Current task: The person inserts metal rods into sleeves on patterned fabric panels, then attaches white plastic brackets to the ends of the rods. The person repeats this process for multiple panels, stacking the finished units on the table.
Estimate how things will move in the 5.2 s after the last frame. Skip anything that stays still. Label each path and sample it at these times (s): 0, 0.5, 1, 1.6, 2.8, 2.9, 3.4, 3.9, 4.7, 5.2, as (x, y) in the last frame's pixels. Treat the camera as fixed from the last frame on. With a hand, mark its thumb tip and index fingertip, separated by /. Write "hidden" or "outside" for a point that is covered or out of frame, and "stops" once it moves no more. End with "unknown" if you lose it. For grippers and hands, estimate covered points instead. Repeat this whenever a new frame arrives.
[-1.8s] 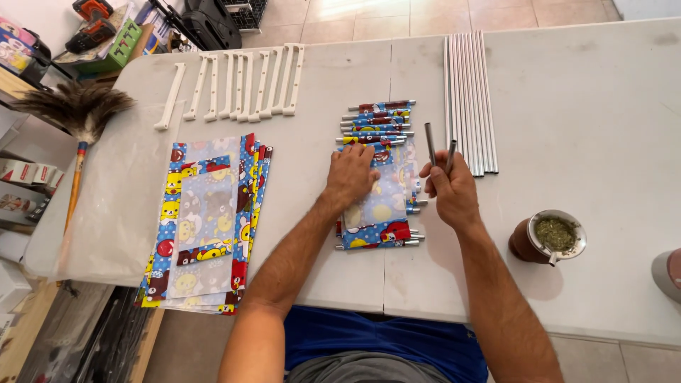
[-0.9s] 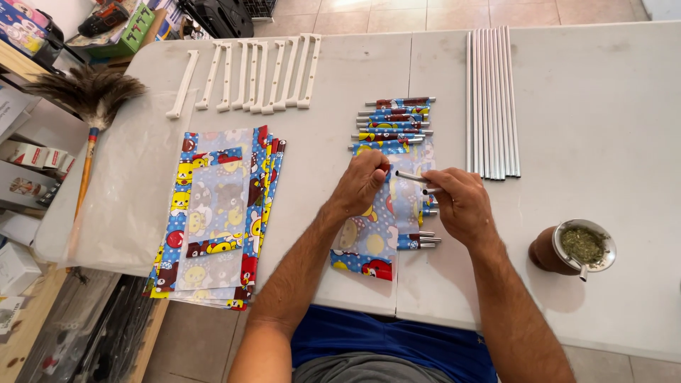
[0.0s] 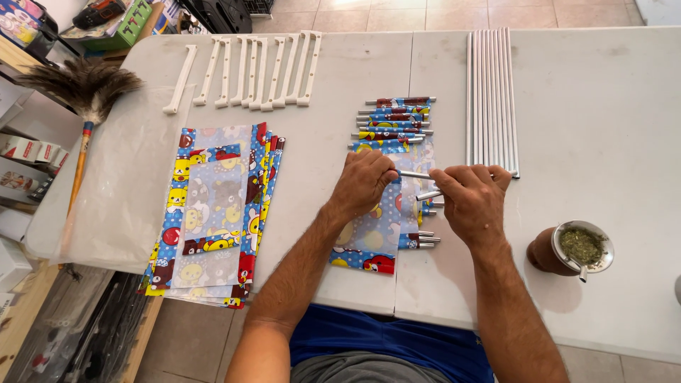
short metal rod: (428, 177) (427, 178) (426, 183) (430, 178) (424, 185) (424, 184) (425, 185) (425, 185) (424, 185) (416, 192)
small cartoon-print fabric panel: (368, 221) (373, 221) (375, 224) (372, 228) (372, 234) (372, 234) (370, 235) (369, 237) (382, 224) (376, 239)
left hand: (398, 172)/(391, 175) (401, 177)/(400, 171) (401, 183)/(398, 178) (394, 177)/(392, 177) (395, 186)/(397, 184) (395, 187)/(396, 185) (394, 184)/(396, 185) (393, 184)/(397, 185) (405, 185)/(399, 180) (419, 197)/(405, 191)
right hand: (443, 179)/(432, 174) (442, 181)/(432, 177) (441, 183)/(428, 180) (441, 181)/(432, 177) (436, 185)/(428, 181) (436, 185)/(428, 181) (436, 186)/(428, 182) (437, 186)/(429, 181) (439, 187)/(430, 186) (424, 195)/(417, 191)

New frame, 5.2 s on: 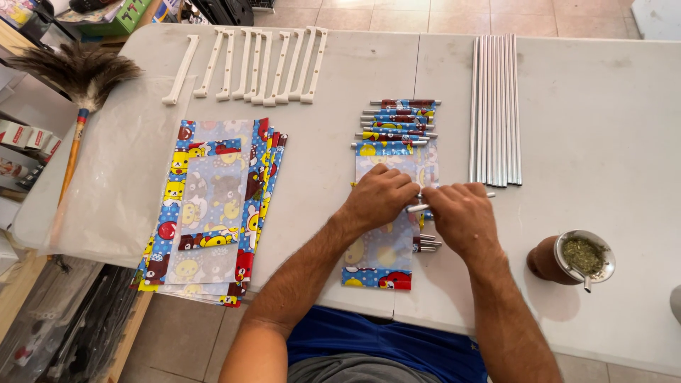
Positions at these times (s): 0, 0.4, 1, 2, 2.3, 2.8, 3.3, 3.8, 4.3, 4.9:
short metal rod: (420, 194) (417, 178) (395, 158) stops
short metal rod: (447, 202) (449, 182) (452, 176) (436, 190) (428, 201) (421, 208) (419, 208) (443, 213) (410, 212) (411, 250)
small cartoon-print fabric panel: (379, 239) (375, 225) (386, 205) (387, 199) (388, 189) (389, 188) (389, 186) (387, 188) (388, 186) (392, 200)
left hand: (424, 199)/(410, 193) (412, 180)/(406, 176) (409, 199)/(404, 191) (404, 247)/(399, 226) (398, 225)/(392, 208) (400, 221)/(392, 202) (401, 220)/(392, 204) (405, 219)/(401, 211) (404, 215)/(403, 211) (417, 251)/(416, 248)
right hand: (429, 197)/(422, 193) (450, 179)/(454, 180) (457, 182)/(458, 178) (442, 196)/(438, 189) (432, 206)/(427, 200) (426, 211)/(419, 206) (425, 212)/(416, 206) (413, 215)/(411, 208) (422, 206)/(422, 195) (473, 188)/(446, 176)

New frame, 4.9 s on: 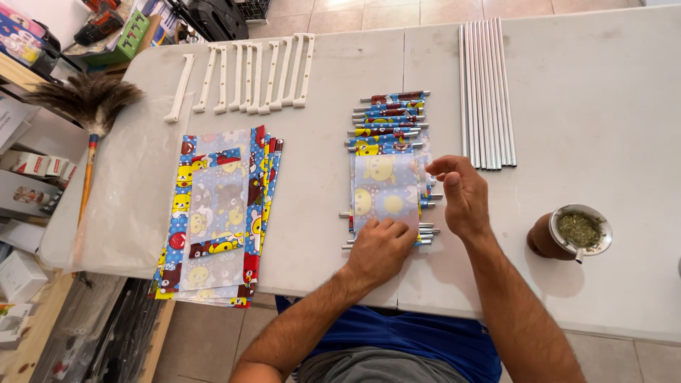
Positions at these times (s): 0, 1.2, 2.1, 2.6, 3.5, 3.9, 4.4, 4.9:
small cartoon-print fabric panel: (385, 194) (400, 196) stops
small cartoon-print fabric panel: (216, 202) (221, 196) (334, 250) (375, 226) (377, 224) (394, 222) (387, 222) (387, 224)
left hand: (411, 241)/(411, 238) (216, 163)/(219, 141) (335, 157)/(355, 155) (386, 163)/(394, 160) (396, 169)/(396, 158) (404, 174)/(403, 157) (399, 172)/(398, 152) (369, 154)/(375, 156)
right hand: (453, 173)/(431, 164) (427, 175)/(431, 164) (451, 165)/(451, 158) (439, 172)/(445, 160) (405, 201)/(411, 185) (431, 181)/(439, 175) (436, 174)/(440, 169) (460, 165)/(460, 161)

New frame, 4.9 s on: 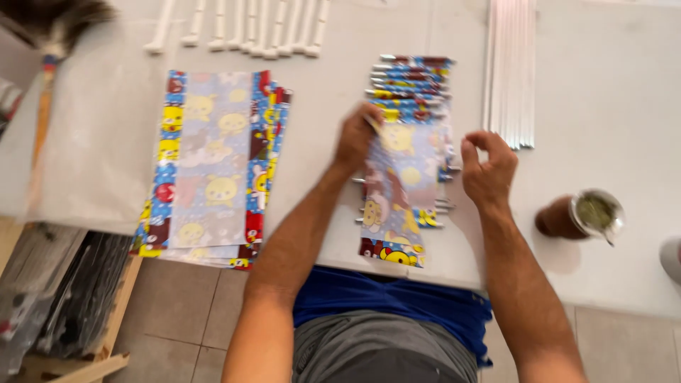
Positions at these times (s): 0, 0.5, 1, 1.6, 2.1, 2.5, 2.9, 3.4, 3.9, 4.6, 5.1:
small cartoon-print fabric panel: (392, 197) (330, 162) (299, 190) (391, 166) (388, 162) (384, 174) (385, 166) (385, 154) (383, 152) (382, 161) (383, 178)
stack of fabric panels with rods: (410, 136) (410, 136) (410, 136) (410, 136) (412, 136) (415, 136) (417, 133) (415, 132) (412, 136) (408, 150) (418, 157)
left hand: (372, 120)/(379, 124) (333, 121)/(326, 127) (317, 101)/(337, 122) (403, 137)/(405, 112) (403, 136)/(403, 109) (409, 127)/(410, 97) (412, 120)/(418, 82) (411, 110)/(416, 73) (407, 105)/(413, 76) (393, 111)/(403, 96) (387, 122)/(386, 104)
right hand: (465, 142)/(466, 138) (461, 149)/(466, 138) (474, 147)/(480, 133) (462, 151)/(471, 135) (458, 151)/(469, 136) (459, 152)/(468, 137) (459, 150)/(466, 137) (460, 152)/(466, 139) (464, 152)/(470, 141) (473, 155)/(488, 139) (449, 169)/(454, 151)

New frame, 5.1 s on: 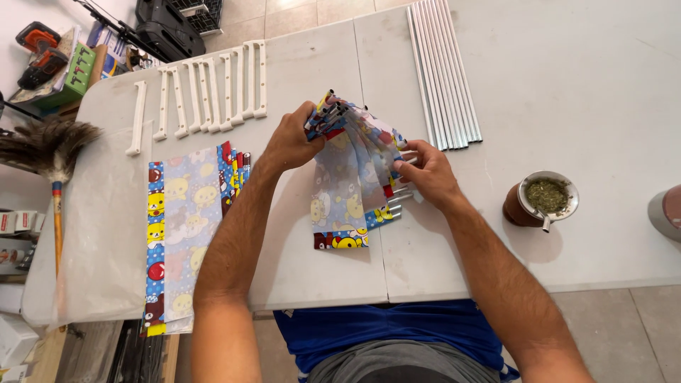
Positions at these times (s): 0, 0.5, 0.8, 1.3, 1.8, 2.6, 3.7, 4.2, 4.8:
small cartoon-print fabric panel: (338, 189) (334, 193) (334, 178) (340, 152) (370, 78) (383, 72) stops
stack of fabric panels with rods: (360, 163) (350, 170) (348, 162) (350, 143) (376, 73) (388, 70) stops
left hand: (324, 140)/(319, 124) (311, 152)/(309, 118) (313, 128)/(320, 100) (334, 112)/(338, 86) (369, 40)/(372, 9) (295, 226)/(285, 196) (240, 257)/(228, 246) unknown
right hand: (395, 165)/(399, 147) (399, 159)/(401, 147) (395, 166)/(404, 145) (391, 164)/(403, 144) (397, 151)/(405, 130) (373, 185)/(373, 179) (382, 196)/(384, 193) (395, 203)/(396, 196) (568, 264)/(576, 274)

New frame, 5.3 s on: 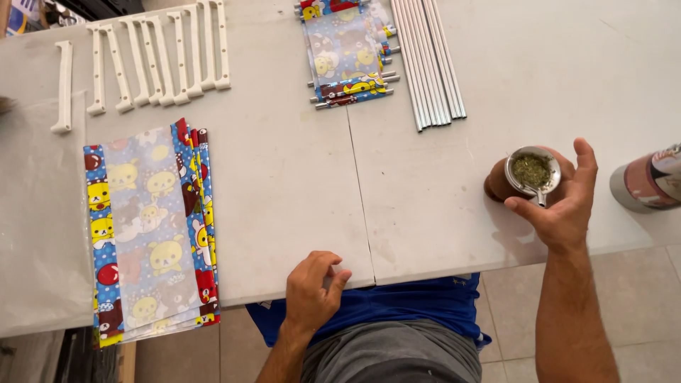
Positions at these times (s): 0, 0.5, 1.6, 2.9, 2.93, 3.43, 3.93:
mate cup with metal straw: (522, 176) (517, 197) (373, 288) (368, 288) (366, 287) (362, 284) (394, 272)
left hand: (348, 269)/(339, 263) (352, 264)/(344, 265) (353, 263)/(348, 272) (349, 261)/(346, 271) (350, 261)/(347, 268) (342, 260)/(338, 265) (341, 249)/(334, 258)
right hand: (508, 204)/(577, 143) (494, 220)/(569, 152) (352, 344)/(369, 219) (342, 346)/(354, 222) (341, 346)/(350, 223) (337, 346)/(342, 223) (375, 315)/(398, 195)

